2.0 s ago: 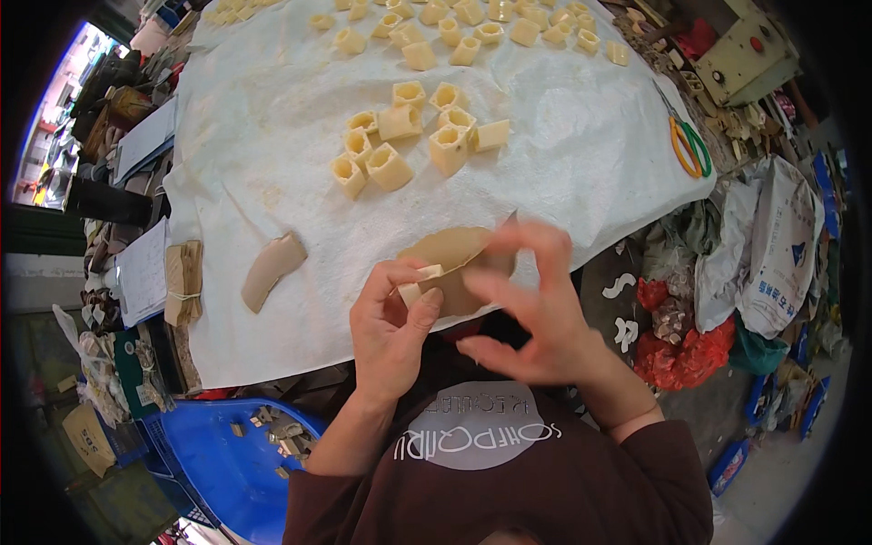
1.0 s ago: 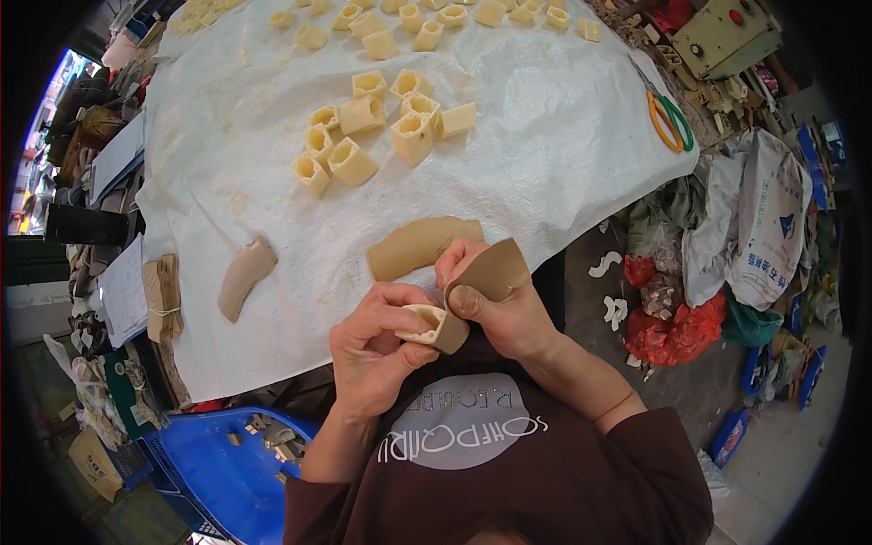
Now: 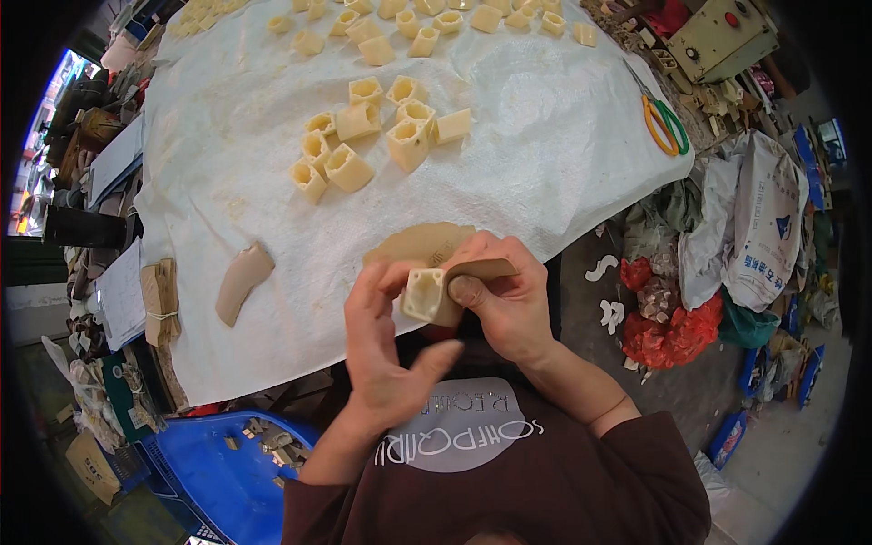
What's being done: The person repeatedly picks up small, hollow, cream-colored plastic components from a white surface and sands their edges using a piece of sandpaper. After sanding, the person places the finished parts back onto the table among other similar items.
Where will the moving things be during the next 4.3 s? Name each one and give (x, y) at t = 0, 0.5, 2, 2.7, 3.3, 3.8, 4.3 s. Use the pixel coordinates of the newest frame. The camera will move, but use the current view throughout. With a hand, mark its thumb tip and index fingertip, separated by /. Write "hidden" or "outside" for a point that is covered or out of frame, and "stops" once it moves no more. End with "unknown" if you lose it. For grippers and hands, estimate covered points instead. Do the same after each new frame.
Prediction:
cream hollow plastic heel block: (426, 296) (429, 314) (427, 294) (438, 312) (431, 294) (437, 292) (430, 289)
tan curved covering strip: (470, 275) (468, 287) (434, 295) (443, 312) (431, 297) (439, 293) (432, 289)
left hand: (459, 334)/(403, 272) (451, 342)/(422, 292) (455, 315)/(419, 276) (462, 323)/(423, 294) (464, 308)/(417, 292) (464, 295)/(425, 283) (455, 291)/(416, 280)
right hand: (454, 290)/(461, 274) (468, 296)/(469, 286) (455, 307)/(466, 296) (467, 287)/(460, 272) (471, 272)/(441, 237) (460, 279)/(435, 261) (434, 312)/(428, 249)

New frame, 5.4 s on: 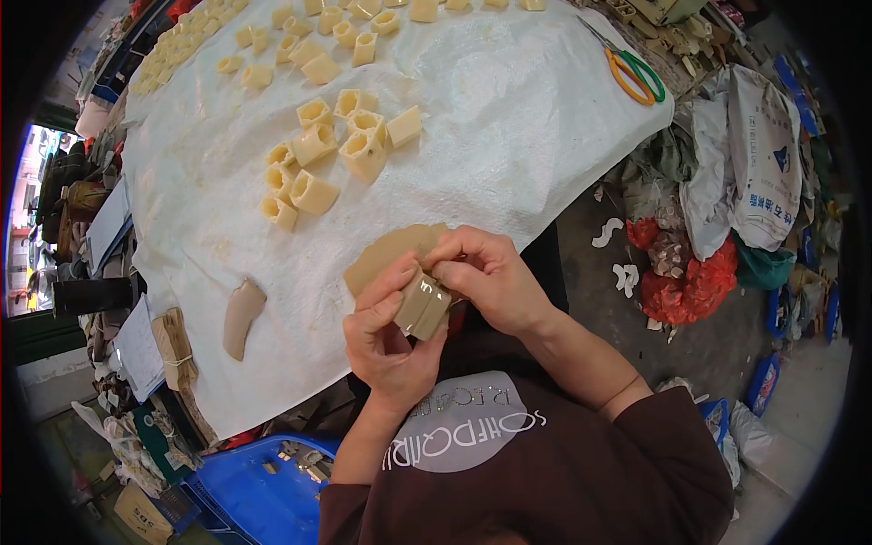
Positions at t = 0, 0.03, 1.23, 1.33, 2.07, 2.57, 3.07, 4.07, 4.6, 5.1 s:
cream hollow plastic heel block: (422, 305) (417, 303) (402, 296) (408, 311) (420, 308) (410, 315) (419, 320) (400, 296) (408, 271) (410, 287)
tan curved covering strip: (422, 308) (417, 306) (399, 296) (408, 313) (423, 294) (422, 299) (422, 303) (393, 311) (405, 252) (406, 268)
left hand: (445, 309)/(390, 299) (446, 311)/(390, 300) (405, 329)/(384, 251) (416, 351)/(405, 256) (435, 327)/(430, 266) (411, 322)/(429, 276) (396, 309)/(425, 267) (321, 294)/(383, 234) (407, 294)/(392, 236) (389, 290)/(405, 247)
right hand: (438, 280)/(419, 272) (439, 277)/(420, 269) (463, 280)/(415, 249) (441, 310)/(403, 260) (428, 299)/(410, 290) (424, 323)/(403, 297) (420, 343)/(398, 296) (417, 337)/(393, 275) (428, 287)/(417, 249) (434, 288)/(424, 266)

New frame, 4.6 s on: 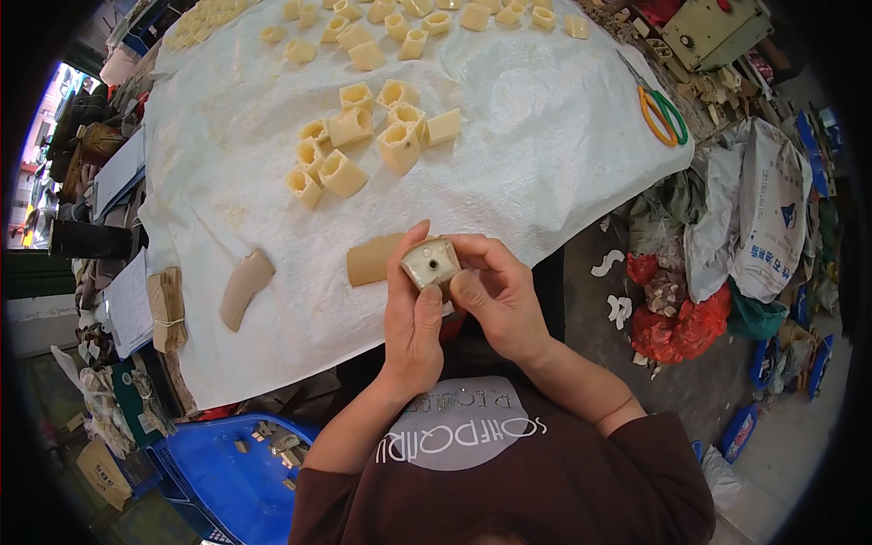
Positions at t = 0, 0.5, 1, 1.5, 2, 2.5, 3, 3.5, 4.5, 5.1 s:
cream hollow plastic heel block: (431, 264) (431, 280) (433, 281) (467, 330) (453, 306) (459, 297) (435, 284) (229, 412) hidden hidden
tan curved covering strip: (431, 245) (430, 261) (431, 263) (479, 318) (461, 291) (462, 279) (435, 265) (241, 416) hidden hidden
cream hollow plastic heel block: (342, 174) (342, 174) (342, 174) (342, 174) (342, 174) (342, 174) (342, 174) (342, 174) (342, 174) (332, 201)
tan curved covering strip: (381, 258) (381, 258) (381, 258) (381, 258) (381, 258) (381, 258) (381, 258) (370, 256) (477, 188) (513, 200)
left hand: (429, 286)/(418, 229) (411, 279)/(431, 241) (420, 291)/(430, 257) (448, 326)/(467, 291) (438, 296)/(461, 275) (433, 282)/(459, 264) (394, 273)/(432, 256) (222, 422)/(220, 406) (390, 276)/(404, 252) (368, 201)/(348, 175)
right hand: (450, 283)/(441, 245) (454, 285)/(447, 262) (455, 286)/(451, 262) (456, 295)/(451, 311) (453, 283)/(428, 288) (473, 270)/(424, 275) (454, 273)/(418, 251) (412, 273)/(389, 250) (489, 176)/(480, 167) (520, 194)/(508, 186)

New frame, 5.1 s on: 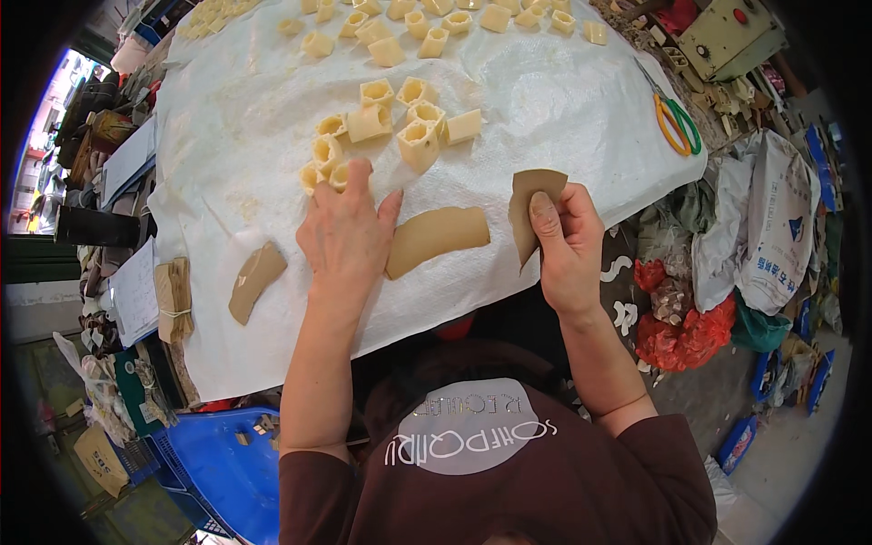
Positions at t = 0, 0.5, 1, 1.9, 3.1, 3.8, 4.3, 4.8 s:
cream hollow plastic heel block: (347, 198) (337, 223) (414, 308) (428, 315) (425, 296) (435, 308) (443, 332) (440, 299)
tan curved covering strip: (531, 204) (520, 231) (458, 314) (470, 307) (464, 291) (501, 273) (500, 282) (498, 281)
left hand: (382, 199)/(363, 172) (360, 236)/(338, 194) (423, 330)/(412, 282) (438, 339)/(428, 288) (440, 322)/(433, 270) (445, 331)/(426, 311) (454, 361)/(436, 340) (468, 329)/(438, 315)
right hand: (538, 199)/(526, 190) (521, 225)/(517, 218) (459, 318)/(473, 314) (461, 320)/(479, 312) (458, 322)/(441, 268) (478, 317)/(470, 272) (476, 309)/(471, 299) (462, 310)/(472, 289)

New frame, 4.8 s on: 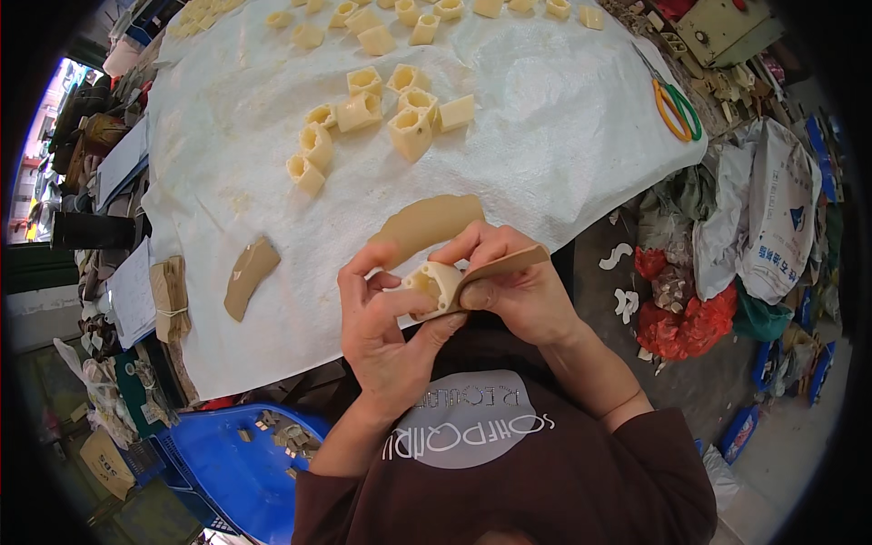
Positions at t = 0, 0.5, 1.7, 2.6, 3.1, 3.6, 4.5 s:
cream hollow plastic heel block: (433, 290) (434, 285) (435, 279) (439, 281) (445, 290) (456, 288) (444, 277)
tan curved covering strip: (493, 270) (482, 263) (464, 284) (446, 283) (448, 290) (458, 291) (447, 277)
left hand: (464, 319)/(432, 306) (464, 322)/(417, 281) (467, 301)/(422, 251) (471, 305)/(440, 263) (475, 313)/(433, 276) (477, 297)/(440, 276) (468, 280)/(434, 268)
right hand: (457, 301)/(467, 279) (461, 279)/(474, 259) (463, 289)/(475, 271) (466, 302)/(484, 280) (471, 280)/(470, 273) (478, 255)/(448, 225) (456, 291)/(439, 240)

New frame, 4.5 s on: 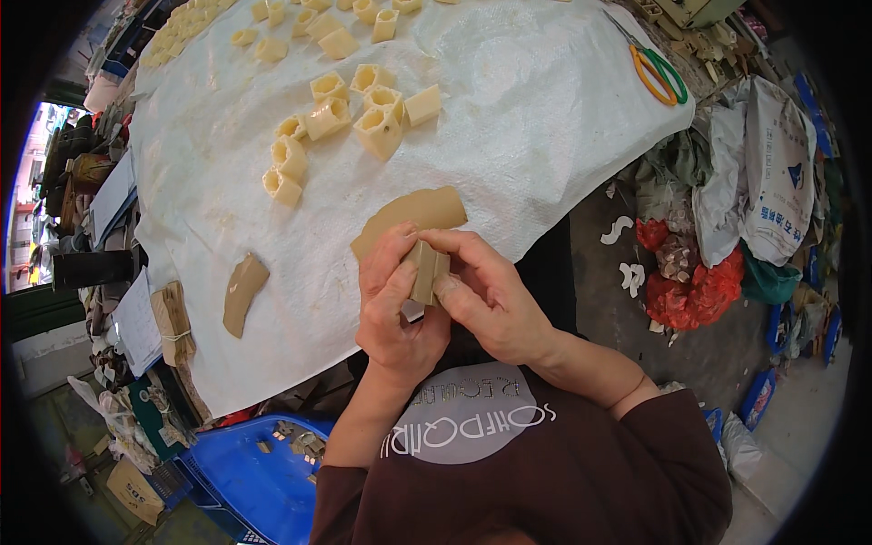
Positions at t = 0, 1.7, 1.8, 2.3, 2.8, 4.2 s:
left hand: (452, 274)/(410, 267) (461, 291)/(407, 267) (464, 293)/(417, 267) (458, 288)/(405, 260) (436, 307)/(400, 249) (411, 303)/(431, 244)
right hand: (438, 288)/(417, 237) (439, 305)/(428, 229) (440, 293)/(434, 232) (459, 250)/(443, 220) (452, 286)/(429, 238) (448, 291)/(408, 260)

